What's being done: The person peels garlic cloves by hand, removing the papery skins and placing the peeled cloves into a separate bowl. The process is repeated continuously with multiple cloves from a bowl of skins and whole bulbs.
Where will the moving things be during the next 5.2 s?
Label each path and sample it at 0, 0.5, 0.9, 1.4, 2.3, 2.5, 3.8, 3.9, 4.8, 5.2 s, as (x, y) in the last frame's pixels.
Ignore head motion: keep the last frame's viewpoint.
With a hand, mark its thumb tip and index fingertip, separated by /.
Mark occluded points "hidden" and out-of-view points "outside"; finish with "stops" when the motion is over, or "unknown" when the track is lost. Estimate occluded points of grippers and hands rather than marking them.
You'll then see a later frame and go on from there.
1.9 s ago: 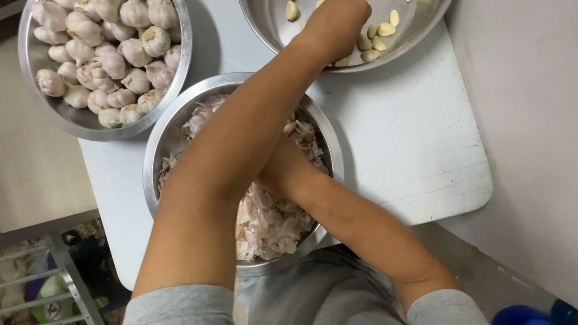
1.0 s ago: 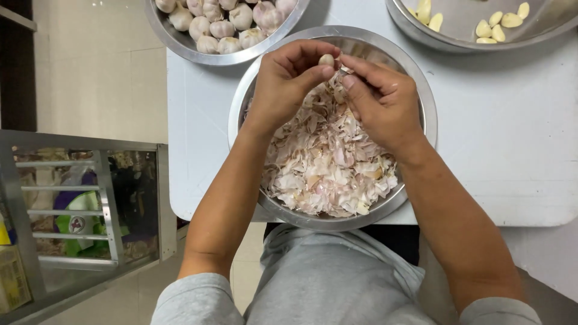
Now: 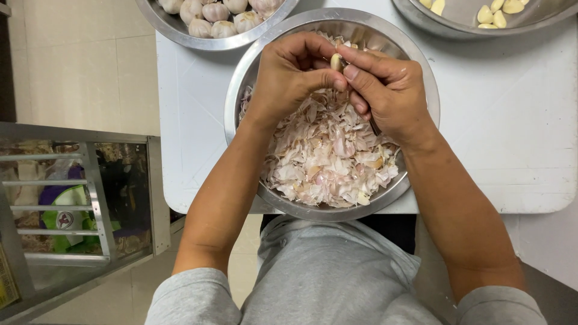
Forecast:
plump garlic clove: (336, 62) (339, 65) (325, 51) (332, 59) (337, 63) (333, 59) (330, 54) (330, 53) stops
left hand: (346, 81)/(337, 60) (348, 83)/(341, 61) (334, 67)/(328, 40) (340, 78)/(332, 52) (343, 80)/(336, 58) (338, 75)/(332, 49) (325, 59)/(321, 55) (327, 60)/(326, 35) (327, 58)/(329, 43) (326, 57)/(325, 44)
right hand: (346, 72)/(340, 49) (352, 69)/(344, 50) (361, 58)/(354, 40) (343, 75)/(338, 45) (350, 65)/(340, 48) (357, 57)/(349, 43) (345, 64)/(338, 42) (344, 64)/(338, 42) (350, 59)/(340, 44) (350, 58)/(342, 41)

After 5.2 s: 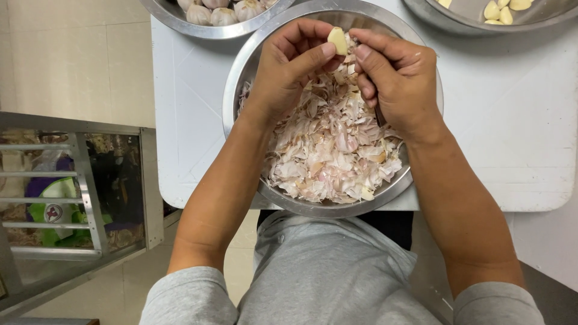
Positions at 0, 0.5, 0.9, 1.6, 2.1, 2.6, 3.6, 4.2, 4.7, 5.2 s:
left hand: (333, 49)/(333, 35) (331, 53)/(341, 34) (325, 44)/(334, 29) (332, 35)/(332, 25) outside (276, 76)/(286, 79) (302, 73)/(311, 77) (319, 71)/(333, 83) (315, 58)/(319, 29) (325, 61)/(320, 59)
right hand: (358, 51)/(350, 32) (369, 38)/(362, 21) (347, 58)/(344, 28) (355, 57)/(344, 47) (362, 61)/(349, 51) (355, 56)/(346, 43) (353, 60)/(346, 47) (352, 61)/(346, 46) (353, 64)/(347, 49) (348, 68)/(345, 42)

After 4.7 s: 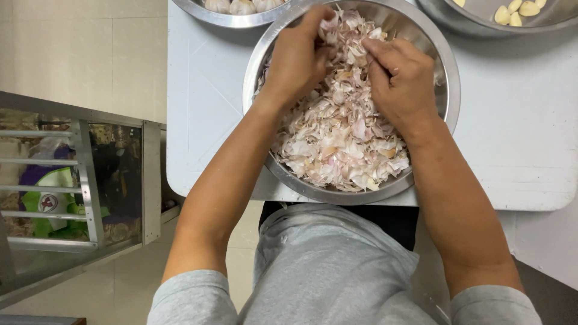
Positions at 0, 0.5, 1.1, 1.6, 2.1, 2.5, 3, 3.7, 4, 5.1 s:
small metal paring knife: hidden hidden (372, 44) (369, 47) (369, 49) (363, 54) (363, 50) (389, 108) (388, 108) (397, 102)
left hand: (330, 49)/(336, 19) (341, 51)/(336, 48) (333, 72)/(333, 76) (321, 78)/(338, 70) (321, 64)/(331, 47) (353, 52)/(359, 45) (354, 53)/(354, 48) (356, 50)/(351, 59) (348, 57)/(356, 30) (342, 59)/(354, 32)
right hand: (367, 56)/(362, 40) (363, 58)/(363, 31) (373, 48)/(373, 28) (372, 51)/(369, 35) (368, 53)/(366, 37) (361, 58)/(358, 33) (363, 57)/(357, 36) (372, 52)/(366, 36) (373, 51)/(367, 36) (387, 36)/(383, 17)

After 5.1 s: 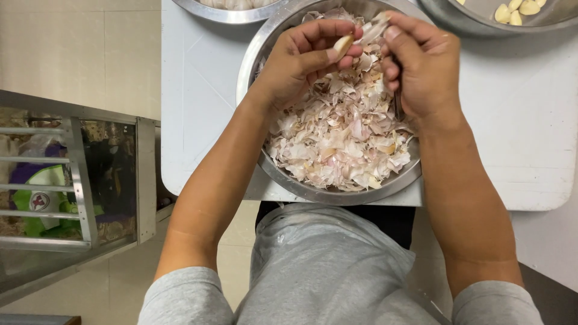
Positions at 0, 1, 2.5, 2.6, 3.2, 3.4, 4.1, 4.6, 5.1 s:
small metal paring knife: (396, 99) (380, 106) (378, 105) (378, 105) (386, 98) (392, 97) (382, 104) (364, 42) (379, 102)
slender garlic clove: (341, 47) (344, 38) (349, 39) (349, 39) (344, 32) (342, 28) (350, 37) (347, 35) (352, 38)
left hand: (341, 56)/(354, 27) (352, 55)/(347, 20) (351, 48)/(353, 35) (352, 49)/(354, 36) (353, 46)/(349, 25) (343, 42)/(346, 14) (355, 49)/(360, 25) (347, 41)/(353, 23) (353, 50)/(357, 29)
right hand: (387, 32)/(383, 12) (353, 58)/(347, 34) (357, 52)/(349, 29) (358, 51)/(349, 29) (382, 34)/(379, 15) (393, 28)/(392, 11) (363, 45)/(356, 26) (364, 46)/(370, 18) (361, 49)/(354, 27)

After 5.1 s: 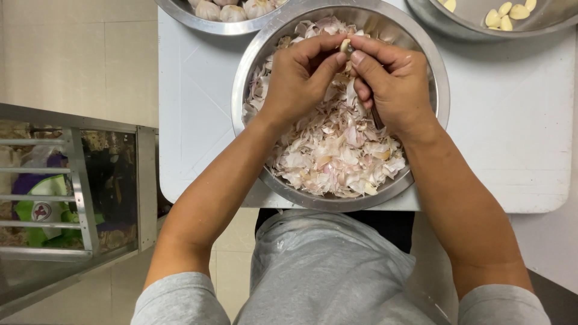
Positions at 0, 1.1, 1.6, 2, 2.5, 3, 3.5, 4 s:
small metal paring knife: (374, 108) (381, 106) (373, 111) (385, 99) (374, 111) (350, 51) (373, 109) (373, 109)
slender garlic clove: (346, 46) (337, 41) (348, 47) (334, 39) (341, 45) (339, 42) (347, 51) (344, 50)
left hand: (347, 57)/(350, 38) (335, 43)/(334, 10) (346, 54)/(353, 37) (330, 43)/(335, 24) (343, 51)/(341, 36) (338, 47)/(338, 27) (349, 58)/(341, 57) (349, 61)/(337, 59)
right hand: (354, 57)/(347, 36) (369, 47)/(364, 25) (357, 54)/(350, 34) (383, 39)/(380, 18) (353, 58)/(346, 35) (351, 58)/(345, 32) (358, 53)/(351, 34) (356, 56)/(349, 36)

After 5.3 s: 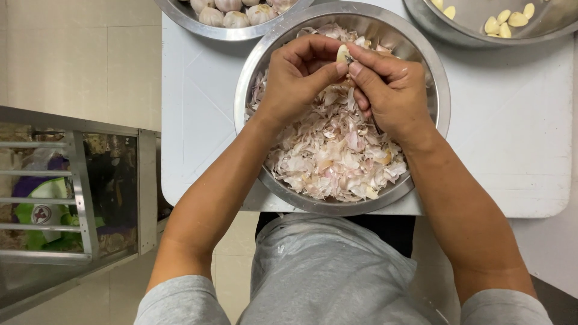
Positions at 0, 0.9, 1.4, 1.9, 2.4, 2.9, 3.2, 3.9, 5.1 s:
small metal paring knife: (373, 117) (352, 61) (350, 63) (373, 113) (350, 61) (373, 117) (376, 117) (376, 117) (370, 115)
left hand: (347, 66)/(345, 49) (340, 61)/(343, 44) (341, 59)/(334, 39) (340, 56)/(333, 35) (340, 55)/(335, 40) (342, 55)/(338, 40) (342, 57)/(339, 38) (341, 57)/(331, 59) (347, 65)/(338, 70)

